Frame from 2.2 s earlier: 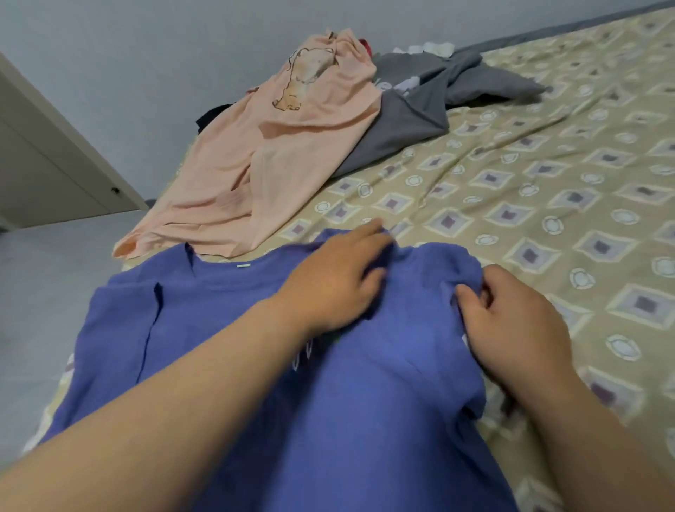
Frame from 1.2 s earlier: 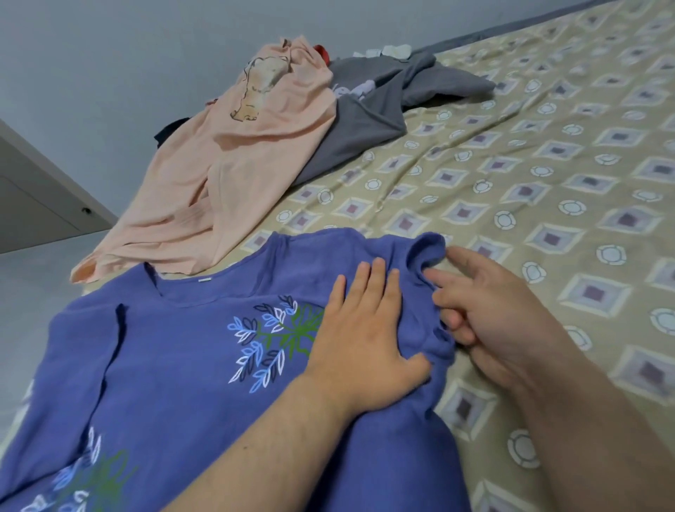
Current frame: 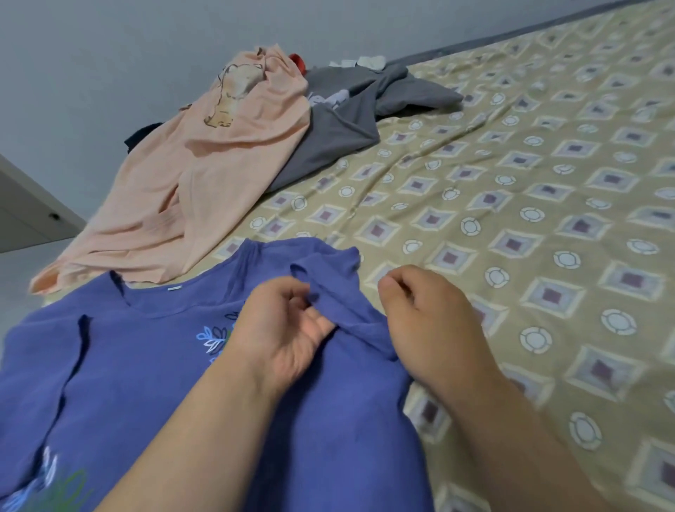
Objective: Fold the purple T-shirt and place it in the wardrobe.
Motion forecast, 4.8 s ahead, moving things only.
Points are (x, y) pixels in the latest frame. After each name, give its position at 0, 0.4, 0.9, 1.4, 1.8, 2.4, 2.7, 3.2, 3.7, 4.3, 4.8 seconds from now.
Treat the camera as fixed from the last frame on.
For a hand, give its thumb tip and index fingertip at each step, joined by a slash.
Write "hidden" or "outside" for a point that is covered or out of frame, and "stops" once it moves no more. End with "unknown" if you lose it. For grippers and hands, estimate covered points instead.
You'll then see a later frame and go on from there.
purple T-shirt: (185, 449) (199, 450) (190, 458) (159, 473) (166, 477) outside outside outside hidden hidden hidden
left hand: (325, 291)/(341, 270) (312, 234)/(321, 234) (300, 283)/(304, 260) (258, 387)/(235, 327) (272, 364)/(247, 322) outside outside unknown
right hand: (385, 281)/(387, 307) (347, 352)/(346, 345) (315, 364)/(326, 314) (308, 360)/(327, 302) (303, 358)/(329, 301) outside outside unknown

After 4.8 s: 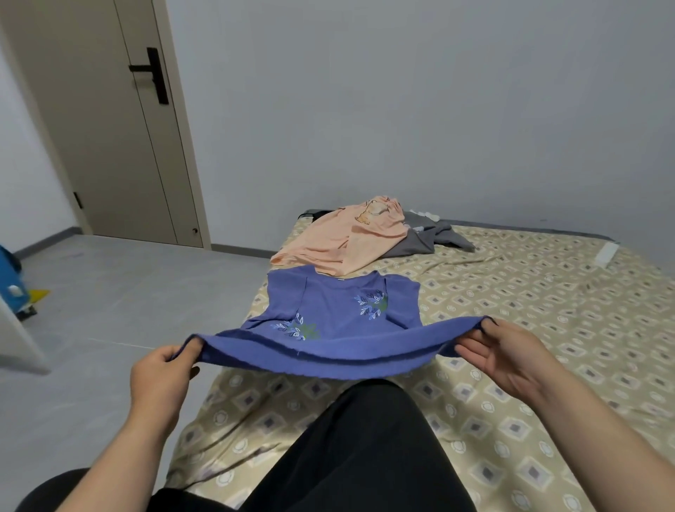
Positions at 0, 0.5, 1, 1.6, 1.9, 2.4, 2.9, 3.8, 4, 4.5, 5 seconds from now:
purple T-shirt: (337, 333) (338, 328) (339, 328) (341, 356) (340, 357) (336, 349) (337, 341) (335, 330) (327, 308) (312, 321) (298, 348)
left hand: (198, 337)/(198, 358) (188, 330)/(186, 358) (181, 316)/(179, 344) (181, 322)/(190, 337) (216, 326)/(227, 325) (251, 286)/(261, 286) (260, 340)/(250, 333) (221, 359)/(219, 363) (203, 311)/(201, 303) (165, 253)/(168, 244) (197, 306)/(202, 299)
right hand: (481, 323)/(464, 319) (469, 327)/(470, 316) (490, 310)/(480, 317) (471, 333)/(469, 341) (460, 313)/(450, 319) (432, 293)/(423, 298) (411, 323)/(417, 321) (419, 362)/(420, 356) (434, 306)/(430, 294) (425, 251)/(415, 238) (363, 292)/(358, 286)

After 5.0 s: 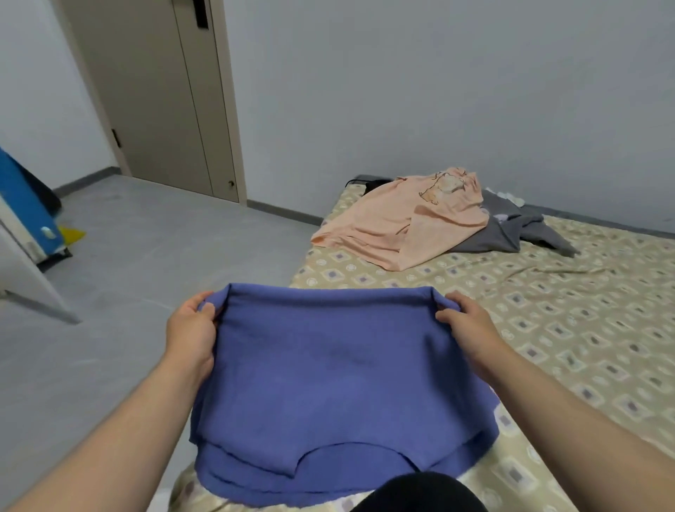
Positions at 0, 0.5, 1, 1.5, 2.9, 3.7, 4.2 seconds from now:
purple T-shirt: (340, 385) (349, 393) (333, 393) (288, 402) (293, 395) (297, 396) (284, 380)
left hand: (214, 305)/(221, 296) (312, 388)/(303, 343) (326, 390)/(318, 363) (259, 348)/(271, 351) (246, 386)/(239, 390) (256, 332)/(264, 336) (223, 318)/(219, 312)
right hand: (439, 320)/(433, 309) (443, 354)/(458, 362) (398, 341)/(388, 310) (292, 356)/(294, 345) (355, 388)/(359, 384) (315, 304)/(314, 302) (327, 290)/(319, 281)

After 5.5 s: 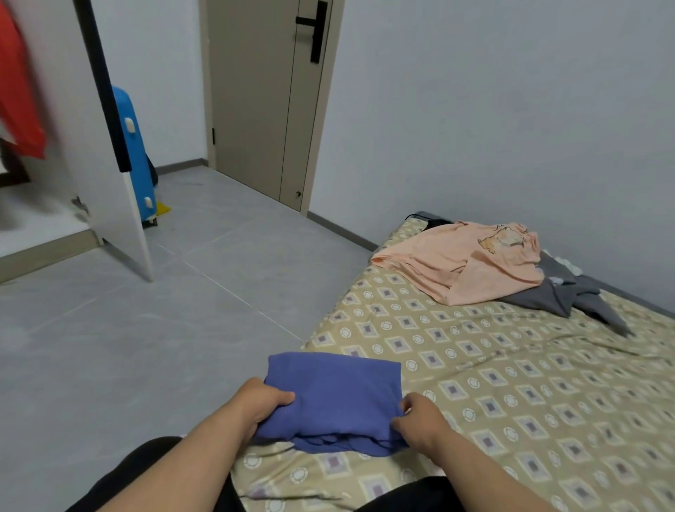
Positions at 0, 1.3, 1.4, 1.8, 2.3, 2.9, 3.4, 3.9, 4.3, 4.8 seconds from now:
purple T-shirt: (335, 401) (340, 402) (342, 402) (348, 388) (332, 337) (219, 191) outside outside outside hidden
left hand: (292, 400)/(281, 398) (316, 381)/(310, 378) (315, 379)/(312, 373) (316, 370)/(313, 357) (305, 331)/(300, 315) (191, 206)/(182, 194) outside outside outside unknown
right hand: (402, 426)/(406, 418) (386, 405)/(378, 410) (383, 401)/(377, 407) (388, 395)/(381, 390) (369, 350)/(367, 340) (260, 207)/(259, 193) (114, 31)/(91, 11) outside outside outside

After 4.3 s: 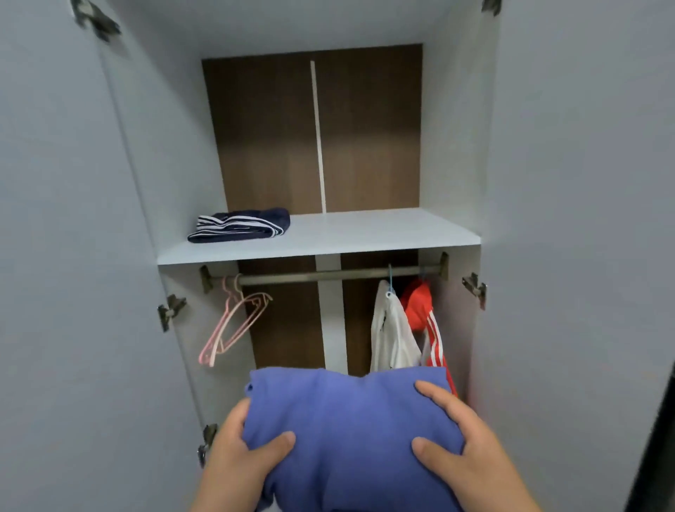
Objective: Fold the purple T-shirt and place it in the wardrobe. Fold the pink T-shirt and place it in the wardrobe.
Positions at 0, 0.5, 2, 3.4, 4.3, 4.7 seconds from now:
purple T-shirt: (353, 438) (255, 270) (227, 235) (214, 229) hidden hidden
left hand: (295, 451)/(271, 395) (205, 274)/(199, 253) (234, 233)/(227, 226) (292, 251)/(298, 238) (557, 443)/(577, 406) outside
right hand: (408, 447)/(412, 378) (305, 270)/(304, 232) (234, 241)/(249, 230) (318, 264)/(315, 244) (606, 496)/(612, 457) outside

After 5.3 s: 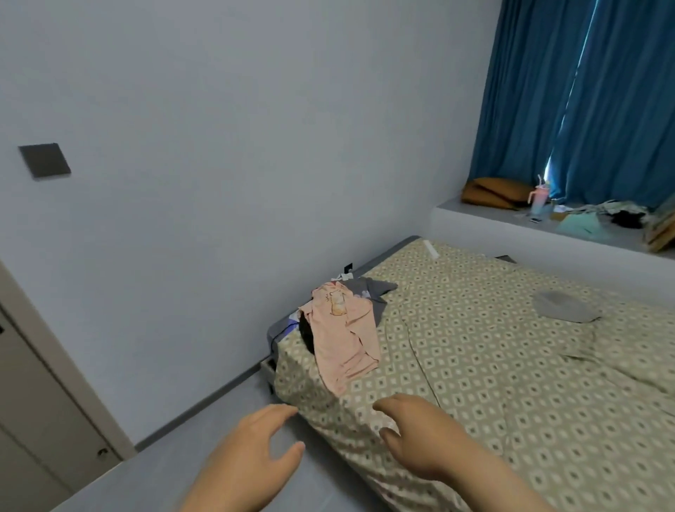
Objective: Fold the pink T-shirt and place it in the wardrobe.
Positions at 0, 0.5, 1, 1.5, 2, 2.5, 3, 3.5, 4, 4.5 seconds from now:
pink T-shirt with cat print: (343, 336) (343, 336) (343, 336) (343, 336) (343, 336) (342, 334) (345, 336) (377, 347) (442, 400) (454, 431)
left hand: (308, 437)/(305, 396) (411, 363)/(401, 339) (375, 332)/(371, 319) (328, 330)/(325, 326) (332, 345)/(328, 348) (361, 375)/(348, 370) (352, 375)/(351, 379) (391, 383)/(393, 390) (467, 465)/(481, 481) (494, 482)/(495, 487)
right hand: (383, 424)/(374, 404) (469, 361)/(456, 345) (455, 331)/(450, 326) (420, 304)/(418, 304) (383, 318)/(380, 317) (372, 363)/(368, 358) (375, 354)/(377, 358) (415, 366)/(418, 370) (486, 430)/(500, 428) (487, 434)/(471, 428)

